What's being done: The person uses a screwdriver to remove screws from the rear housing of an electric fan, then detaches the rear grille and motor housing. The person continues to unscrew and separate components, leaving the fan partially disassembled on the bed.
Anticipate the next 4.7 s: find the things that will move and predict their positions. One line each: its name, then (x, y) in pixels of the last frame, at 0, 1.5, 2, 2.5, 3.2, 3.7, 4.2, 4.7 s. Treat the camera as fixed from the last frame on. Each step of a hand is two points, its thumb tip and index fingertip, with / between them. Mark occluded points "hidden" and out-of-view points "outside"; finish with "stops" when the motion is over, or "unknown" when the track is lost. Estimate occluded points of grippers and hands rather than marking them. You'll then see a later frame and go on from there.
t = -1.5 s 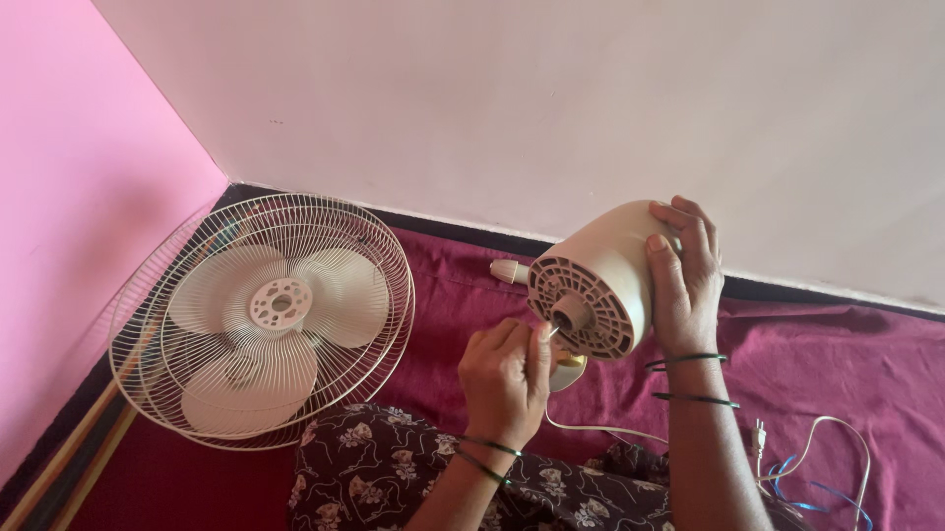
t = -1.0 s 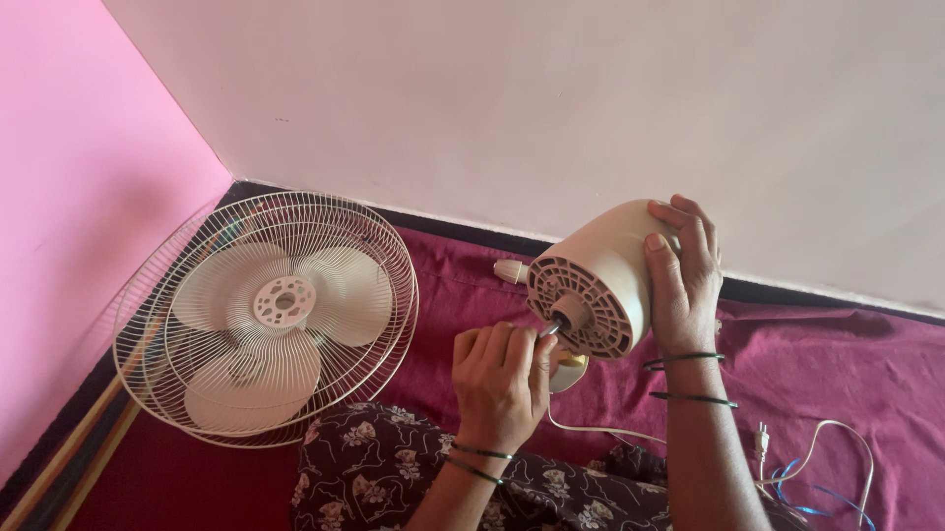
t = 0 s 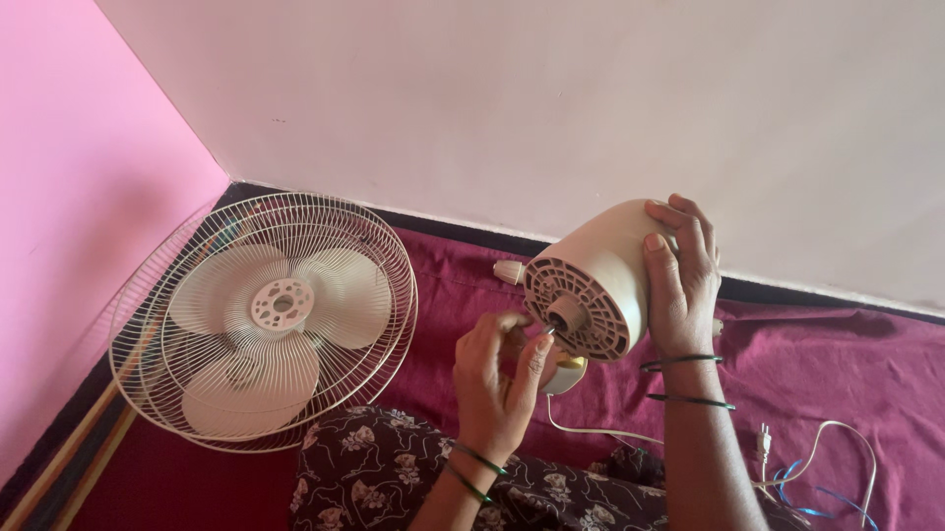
cream fan motor unit with control body: (595, 283) (540, 308) (506, 335) (485, 372) (538, 372) (541, 370) (544, 358) (541, 355)
left hand: (545, 335)/(535, 334) (529, 381)/(494, 249) (460, 441)/(451, 273) (440, 390)/(424, 338) (476, 345)/(450, 318) (483, 341)/(464, 323) (478, 352)/(459, 331) (474, 340)/(452, 318)
right hand: (653, 241)/(652, 208) (535, 385)/(532, 370) (547, 368)/(559, 345) (594, 404)/(572, 373) (614, 394)/(585, 350) (577, 413)/(627, 364) (596, 386)/(610, 328) (635, 381)/(642, 372)

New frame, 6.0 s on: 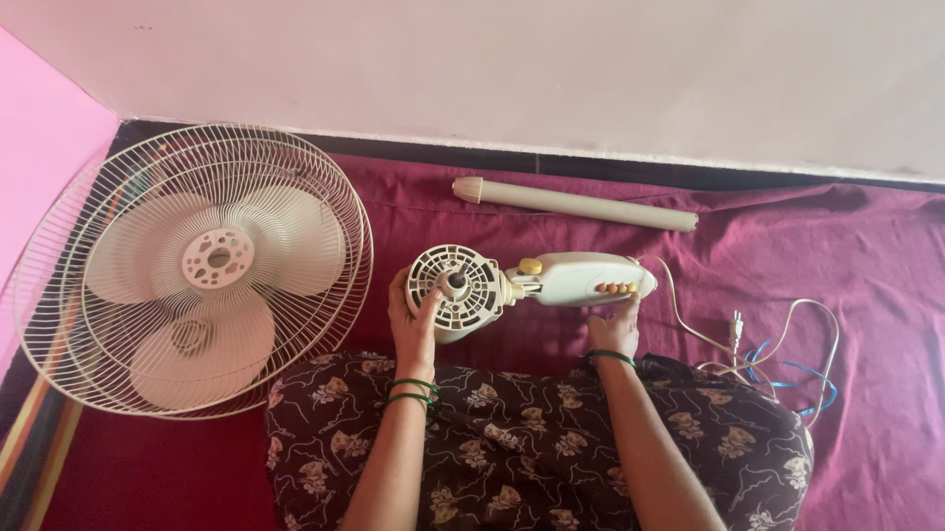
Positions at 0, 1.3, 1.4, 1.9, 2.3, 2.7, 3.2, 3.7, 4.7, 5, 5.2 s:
white wire rear grille with perforated hub: (217, 257) (217, 257) (217, 257) (217, 257) (217, 257) (217, 257) (217, 257) (217, 257) (224, 268) (211, 229) (250, 187)
left hand: (438, 289)/(416, 267) (445, 287)/(424, 267) (446, 289)/(422, 267) (443, 297)/(407, 279) (450, 300)/(420, 273) (452, 299)/(423, 275) (454, 295)/(419, 270) (456, 297)/(425, 270) (357, 293)/(369, 279) (364, 304)/(380, 293) (400, 336)/(413, 327)
right hand: (592, 317)/(642, 290) (566, 304)/(561, 286) (554, 303)/(552, 277) (576, 313)/(591, 287) (590, 365)/(603, 341) (588, 368)/(597, 353) (597, 354)/(618, 333) (562, 328)/(564, 323) (494, 325)/(496, 295) (497, 317)/(498, 291) (514, 306)/(507, 287)

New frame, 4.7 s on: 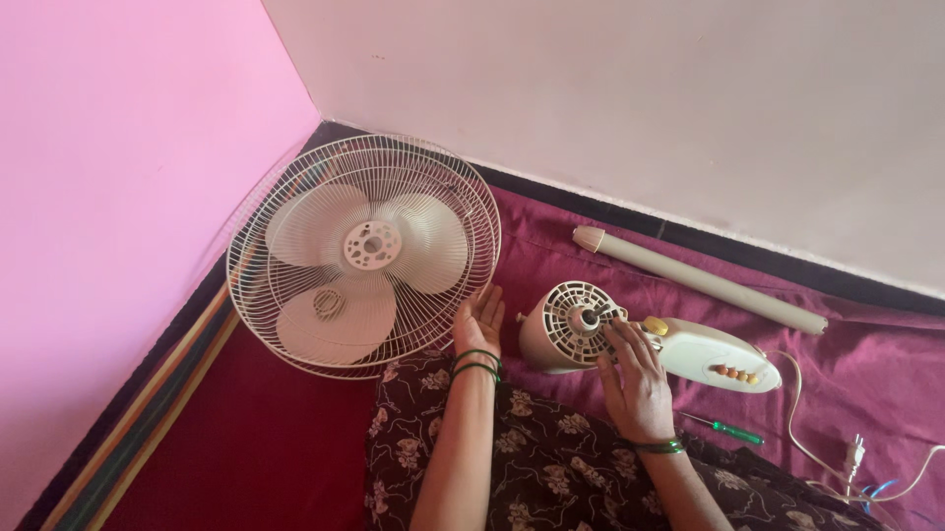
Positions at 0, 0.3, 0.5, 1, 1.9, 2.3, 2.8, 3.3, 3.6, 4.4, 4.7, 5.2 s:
cream fan motor unit with control body: (620, 336) (627, 332) (636, 331) (631, 334) (643, 348) (657, 360) (654, 341) (653, 335) (658, 334) stops
white wire rear grille with perforated hub: (371, 245) (393, 208) (442, 180) (589, 199) (613, 234) (587, 249) (597, 285) (609, 297) (620, 302) (613, 316) stops
left hand: (469, 295)/(480, 285) (489, 302)/(503, 297) (520, 337)/(531, 333) (559, 384)/(570, 393) (580, 450)/(542, 389) (603, 388)/(563, 328) (578, 384)/(545, 334) (571, 372)/(547, 336) (564, 363)/(547, 331) (492, 337)/(512, 306) (457, 287)/(463, 248) (470, 295)/(458, 239)
right hand: (604, 353)/(609, 327) (608, 346)/(612, 323) (624, 342)/(619, 322) (638, 348)/(630, 328) (710, 390)/(690, 326) (701, 407)/(668, 351) (714, 445)/(679, 385) (718, 469)/(681, 405) (727, 486)/(689, 418) (693, 486)/(668, 425) (678, 486)/(654, 425) (675, 475)/(667, 424)

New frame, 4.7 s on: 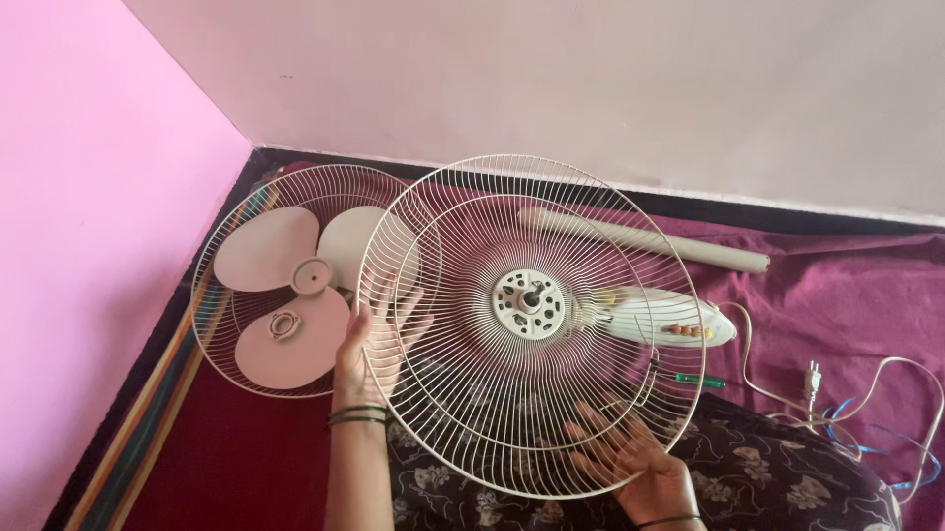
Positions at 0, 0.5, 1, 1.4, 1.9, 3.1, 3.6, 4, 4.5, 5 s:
left hand: (362, 309)/(375, 267) (383, 313)/(370, 258) (380, 312)/(356, 259) (379, 280)/(366, 228) (384, 261)/(378, 215) (353, 272)/(403, 245) (334, 263)/(358, 225) (391, 248)/(393, 188) (360, 302)/(359, 234) (361, 316)/(354, 249)
right hand: (630, 459)/(606, 401) (623, 449)/(618, 398) (596, 313)/(611, 263) (536, 348)/(547, 294) (535, 346)/(548, 294) (689, 298)/(682, 251) (685, 262)/(667, 219) (662, 236)/(644, 197) (668, 270)/(687, 228) (677, 290)/(684, 246)

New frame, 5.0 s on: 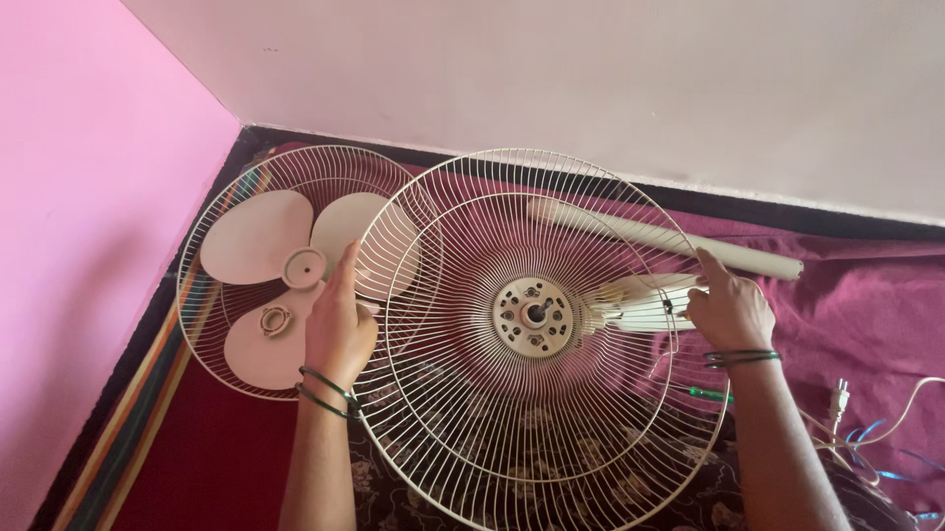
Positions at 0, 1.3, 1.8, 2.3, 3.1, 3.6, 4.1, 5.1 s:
white wire rear grille with perforated hub: (533, 316) (555, 316) (545, 314) (541, 315) (533, 325) (530, 318) (530, 320) (526, 325)
green-handled screwdriver: (701, 392) (701, 392) (701, 392) (701, 392) (701, 392) (700, 393) (699, 393) (561, 295)
left hand: (359, 308)/(353, 236) (296, 318)/(289, 295) (316, 318)/(306, 295) (287, 320)/(265, 299) (466, 286)/(452, 294) (495, 338)/(507, 302) (507, 349)/(509, 298) (508, 346)/(506, 305)
right hand: (695, 294)/(706, 247) (560, 330)/(554, 294) (561, 328)/(547, 291) (554, 328)/(541, 292) (560, 349)/(554, 297) (657, 339)/(653, 315) (701, 393)/(715, 385) (574, 292)/(563, 290)

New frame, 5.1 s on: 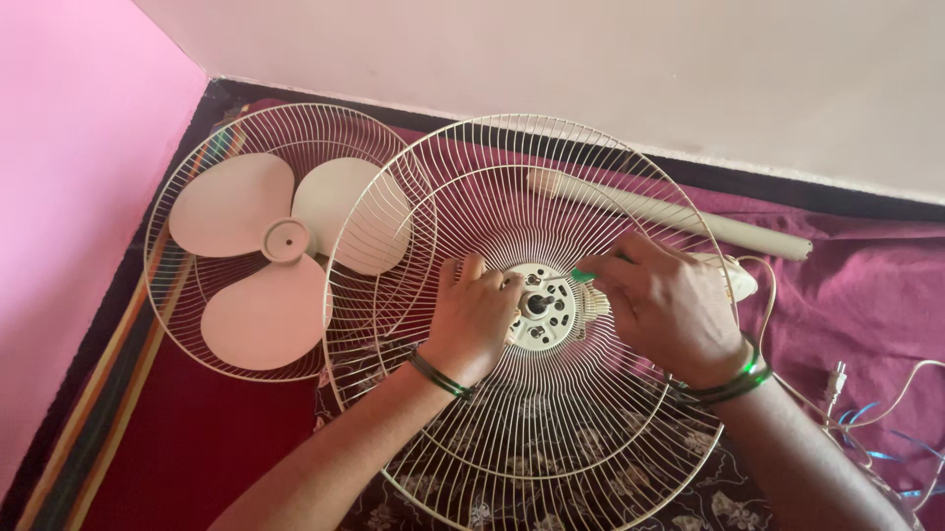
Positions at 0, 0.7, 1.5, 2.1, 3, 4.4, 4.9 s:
green-handled screwdriver: (582, 276) (548, 280) (562, 267) (570, 300) (566, 297) (545, 329) (560, 336)
left hand: (515, 327)/(514, 283) (518, 312)/(513, 293) (511, 313)/(513, 287) (510, 322)/(509, 294) (516, 319)/(511, 298) (511, 317)/(513, 295) (519, 305)/(511, 292)
right hand: (597, 273)/(584, 270) (568, 284)/(552, 271) (565, 261)/(574, 256) (578, 301)/(579, 291) (568, 270)/(588, 287) (542, 328)/(570, 332) (567, 316)/(582, 317)

